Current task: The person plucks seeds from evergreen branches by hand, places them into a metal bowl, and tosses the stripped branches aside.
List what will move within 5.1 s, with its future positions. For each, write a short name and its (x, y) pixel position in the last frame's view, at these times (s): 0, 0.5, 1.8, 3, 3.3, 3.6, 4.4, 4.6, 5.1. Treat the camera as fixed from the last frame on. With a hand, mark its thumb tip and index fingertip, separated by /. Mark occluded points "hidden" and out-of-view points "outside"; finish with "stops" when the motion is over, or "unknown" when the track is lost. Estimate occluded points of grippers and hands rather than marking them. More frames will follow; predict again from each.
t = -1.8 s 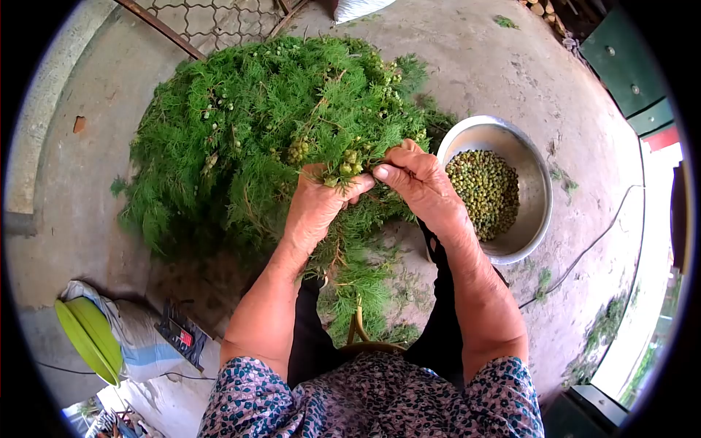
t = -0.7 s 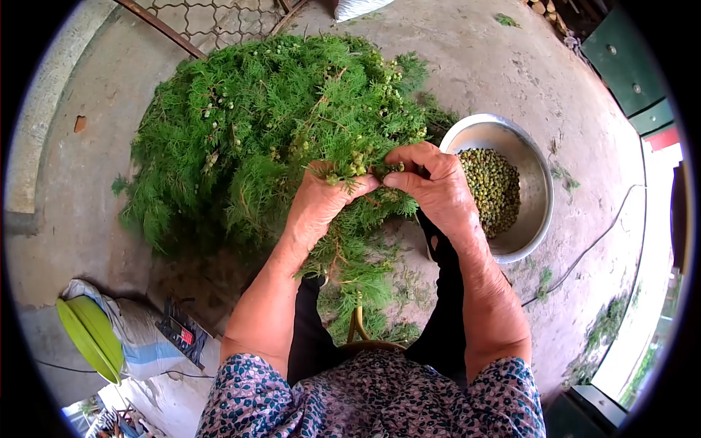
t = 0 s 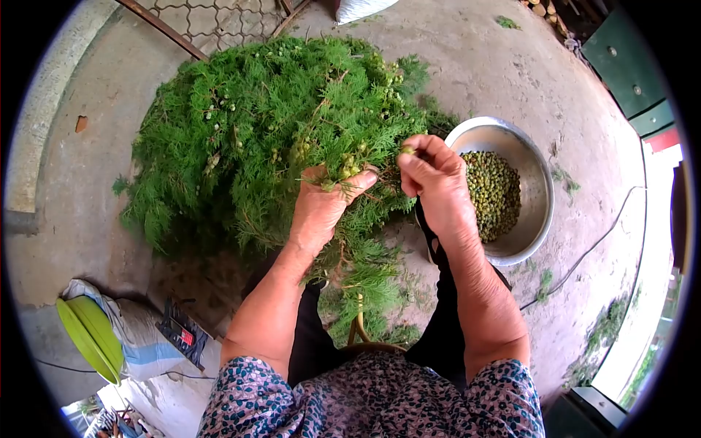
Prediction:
leafy evergreen branch: (356, 217) (358, 220) (396, 338) (366, 343) (370, 344) (371, 339) stops
left hand: (372, 177)/(367, 168) (384, 192)/(381, 182) (443, 318)/(431, 297) (375, 320)/(378, 306) (379, 316)/(378, 315) (376, 310)/(374, 299) (380, 310)/(382, 298) (383, 314)/(386, 303) (382, 316)/(380, 301)
right hand: (403, 153)/(407, 147) (387, 178)/(384, 164) (456, 283)/(454, 265) (457, 279)/(449, 277) (372, 347)/(360, 349) (398, 313)/(400, 306) (394, 311)/(394, 296) (398, 307)/(399, 295) (420, 308)/(415, 289)

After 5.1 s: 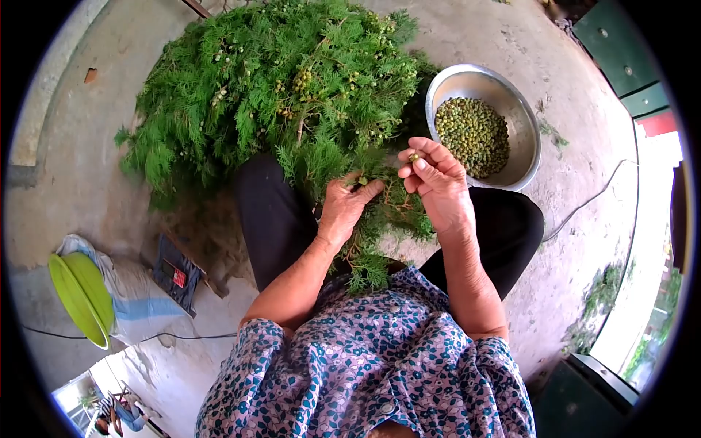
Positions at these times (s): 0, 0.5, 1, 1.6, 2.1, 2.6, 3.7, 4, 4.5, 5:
leafy evergreen branch: (372, 214) (372, 216) (374, 217) (374, 214) (375, 217) (377, 214) (373, 195) (376, 190) stops
left hand: (383, 183)/(381, 175) (381, 187)/(381, 171) (384, 193)/(385, 186) (384, 187)/(384, 182) (383, 188)/(381, 184) (385, 185)/(383, 187) (369, 170)/(362, 155) (362, 159)/(353, 144) (374, 162)/(363, 144) (381, 160)/(372, 145)
right hand: (420, 158)/(413, 143) (406, 175)/(400, 162) (393, 189)/(389, 176) (430, 153)/(422, 153) (385, 187)/(386, 176) (425, 160)/(422, 155) (505, 134)/(494, 129) (412, 188)/(403, 188) (384, 174)/(392, 166) (408, 163)/(400, 168)

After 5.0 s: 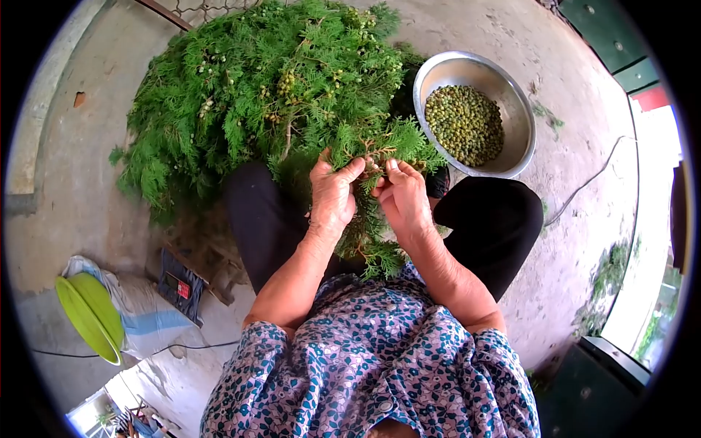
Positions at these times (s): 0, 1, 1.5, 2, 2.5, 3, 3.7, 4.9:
leafy evergreen branch: (366, 192) (357, 178) (353, 181) (369, 197) (368, 197) (369, 203) (374, 205) (362, 192)
left hand: (363, 158)/(354, 143) (309, 151)/(318, 151) (287, 135)/(304, 138) (351, 169)/(354, 162) (371, 168)/(366, 154) (370, 175)/(360, 164) (374, 174)/(372, 168) (262, 114)/(263, 107)
right hand: (394, 158)/(385, 164) (380, 161)/(380, 155) (391, 144)/(388, 150) (381, 156)/(379, 159) (376, 169)/(373, 167) (373, 172)/(369, 166) (380, 171)/(377, 172) (395, 175)/(387, 157)

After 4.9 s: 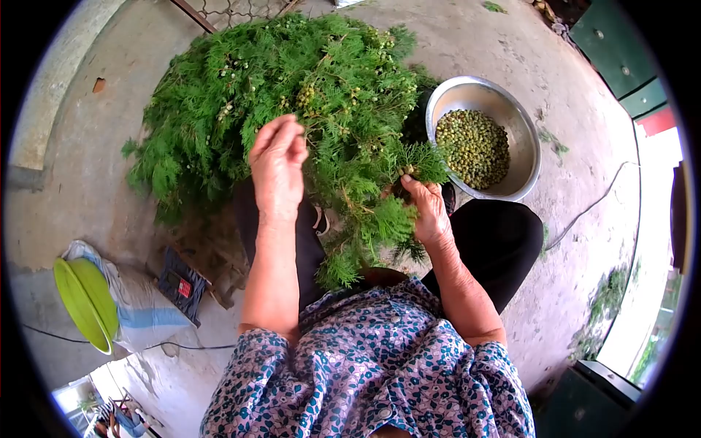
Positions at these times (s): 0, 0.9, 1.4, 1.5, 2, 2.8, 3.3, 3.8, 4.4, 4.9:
leafy evergreen branch: (375, 206) (382, 216) (379, 220) (382, 220) (395, 201) (372, 116) (330, 109) (329, 106) (316, 106) (311, 102)
left hand: (290, 123)/(291, 116) (382, 171)/(384, 175) (390, 185)/(387, 184) (385, 177)/(384, 180) (440, 79)/(430, 95) (399, 161)/(382, 153) (347, 117)/(356, 117) (353, 114)/(348, 114) (320, 106)/(324, 104) (347, 118)/(344, 120)
right hand: (407, 192)/(401, 174) (394, 184)/(390, 191) (385, 191)/(385, 200) (389, 189)/(388, 198) (402, 188)/(401, 189) (426, 96)/(416, 97) (425, 182)/(438, 160) (442, 190)/(447, 176) (426, 199)/(435, 184) (425, 189)/(429, 172)

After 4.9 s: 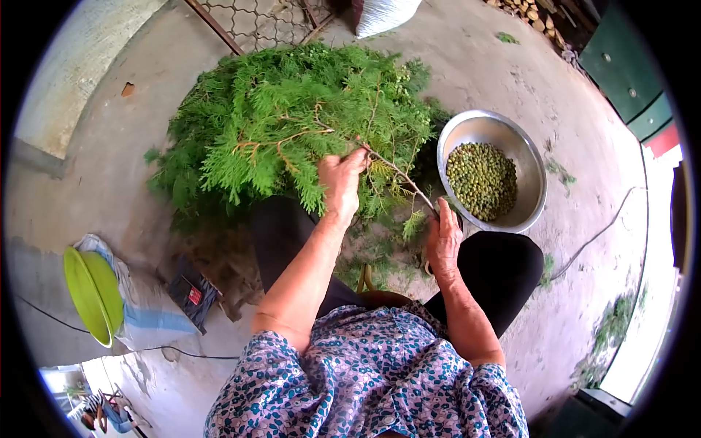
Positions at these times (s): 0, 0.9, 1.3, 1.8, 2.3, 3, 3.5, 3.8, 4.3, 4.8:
leafy evergreen branch: (332, 134) (418, 115) (423, 106) (423, 105) (379, 120) (351, 133) (376, 131) (346, 129) (325, 134) (320, 145)
left hand: (364, 151)/(361, 152) (365, 196)/(368, 192) (375, 203)/(379, 200) (373, 165)/(373, 151) (298, 126)/(305, 116) (288, 117)/(286, 106) (285, 125)/(285, 112) (335, 129)/(322, 117) (304, 128)/(296, 121) (278, 147)/(285, 144)
right hand: (432, 219)/(436, 204) (430, 220)/(420, 220) (435, 219)/(424, 216) (435, 223)/(428, 216) (427, 232)/(420, 227) (425, 234)/(420, 231) (427, 228)/(422, 226) (430, 236)/(425, 225) (424, 227)/(424, 218) (429, 227)/(422, 226)

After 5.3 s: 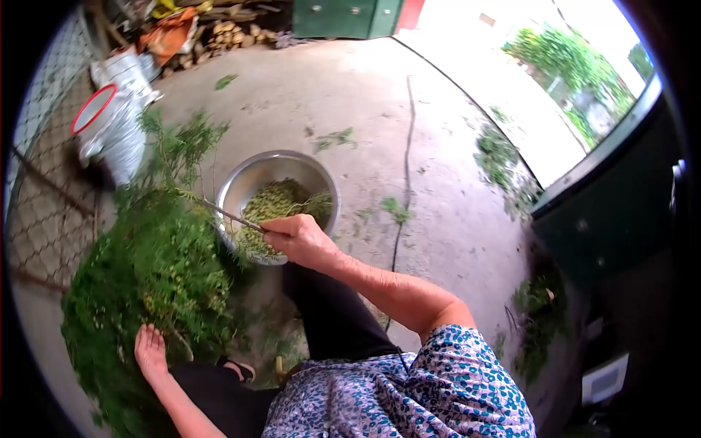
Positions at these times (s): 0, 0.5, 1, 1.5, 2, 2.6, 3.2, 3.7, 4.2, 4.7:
leafy evergreen branch: (181, 197) (278, 182) (534, 227) (469, 252) (369, 264) (379, 282) (558, 148) (548, 184) hidden hidden
left hand: (141, 330)/(143, 323) (152, 299)/(155, 295) (163, 288)/(165, 285) (174, 283)/(174, 280) (178, 287)/(177, 283) (180, 287)/(180, 284) (178, 291)/(179, 288) (170, 305)/(170, 303) (138, 339)/(139, 335) (107, 362)/(110, 361)
right hand: (267, 236)/(266, 234) (368, 220)/(367, 211) (523, 267)/(520, 265) (477, 297)/(472, 299) (418, 315)/(412, 311) (410, 319)/(409, 319) (569, 170)/(574, 175) (393, 257)/(391, 254) (264, 219)/(258, 216) (185, 309)/(185, 311)

